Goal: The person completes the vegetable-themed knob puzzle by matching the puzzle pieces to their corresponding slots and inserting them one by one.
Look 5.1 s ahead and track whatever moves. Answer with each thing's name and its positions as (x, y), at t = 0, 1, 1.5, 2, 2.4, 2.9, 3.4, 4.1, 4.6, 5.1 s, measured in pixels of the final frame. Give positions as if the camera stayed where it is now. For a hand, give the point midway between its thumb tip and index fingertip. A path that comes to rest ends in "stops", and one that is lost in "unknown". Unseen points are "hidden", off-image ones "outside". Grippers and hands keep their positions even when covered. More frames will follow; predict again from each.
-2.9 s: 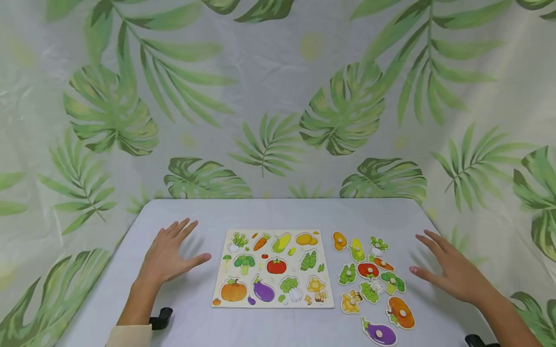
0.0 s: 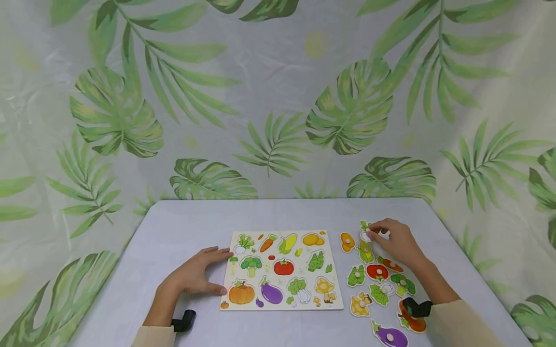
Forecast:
white radish puzzle piece: (366, 232) (313, 227) (290, 229) (270, 234) (256, 239) (246, 242) stops
right hand: (370, 231) (318, 227) (295, 228) (274, 233) (260, 239) (251, 240) (247, 243) (247, 243) (262, 239) (279, 237)

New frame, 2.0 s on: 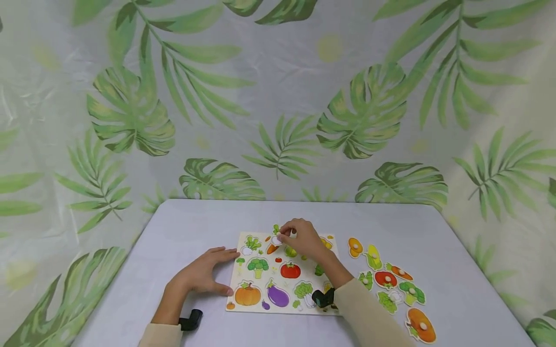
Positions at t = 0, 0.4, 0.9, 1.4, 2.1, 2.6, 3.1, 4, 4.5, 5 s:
white radish puzzle piece: (277, 236) (263, 241) (253, 243) stops
right hand: (282, 236) (267, 241) (258, 241) (254, 244) (254, 245) (269, 241) (286, 239) (354, 243) (385, 253) (402, 263)

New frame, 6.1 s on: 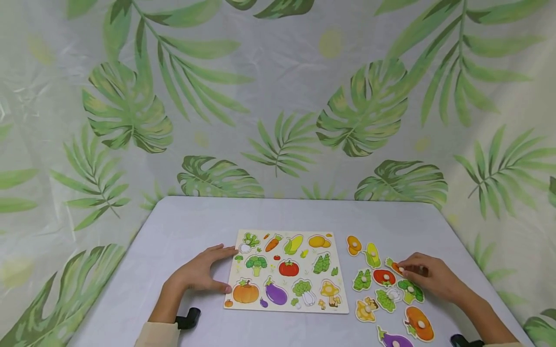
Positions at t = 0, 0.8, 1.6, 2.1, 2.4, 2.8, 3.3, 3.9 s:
carrot puzzle piece: (397, 267) (398, 261) (374, 247) (351, 239) (334, 237) (321, 235) (301, 234) (285, 237)
right hand: (401, 267) (400, 260) (377, 248) (354, 240) (337, 237) (324, 235) (305, 233) (289, 236)

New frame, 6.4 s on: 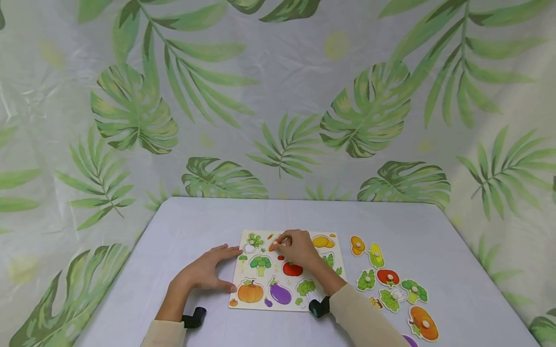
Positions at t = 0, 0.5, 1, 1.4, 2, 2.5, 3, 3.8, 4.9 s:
right hand: (278, 244) (291, 239) (310, 236) (327, 235) (360, 237) (375, 241) (375, 251) (378, 255) (375, 245)

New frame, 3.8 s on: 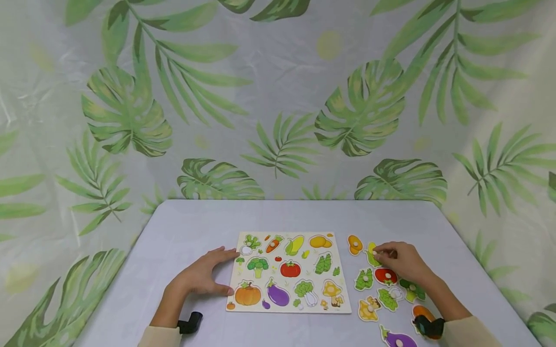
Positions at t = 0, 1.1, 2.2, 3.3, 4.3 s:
corn puzzle piece: (373, 254) (367, 246) (337, 236) (301, 241) (294, 245)
right hand: (376, 253) (372, 244) (344, 234) (307, 239) (297, 245)

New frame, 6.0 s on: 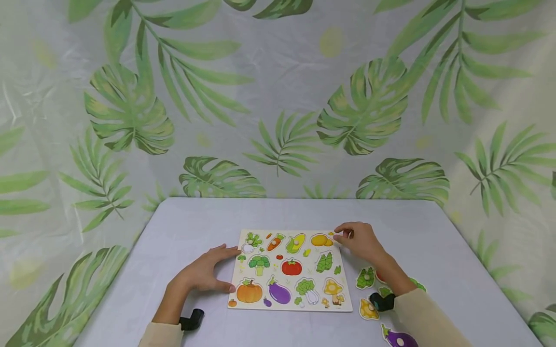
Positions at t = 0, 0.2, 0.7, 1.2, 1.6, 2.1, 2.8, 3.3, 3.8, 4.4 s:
potato puzzle piece: (356, 244) (356, 244) (356, 244) (355, 242) (358, 240) (357, 237) (338, 234) (326, 234) (320, 238) (320, 239)
right hand: (337, 234) (345, 234) (359, 239) (360, 244) (362, 241) (362, 236) (344, 232) (331, 233) (325, 236) (324, 238)

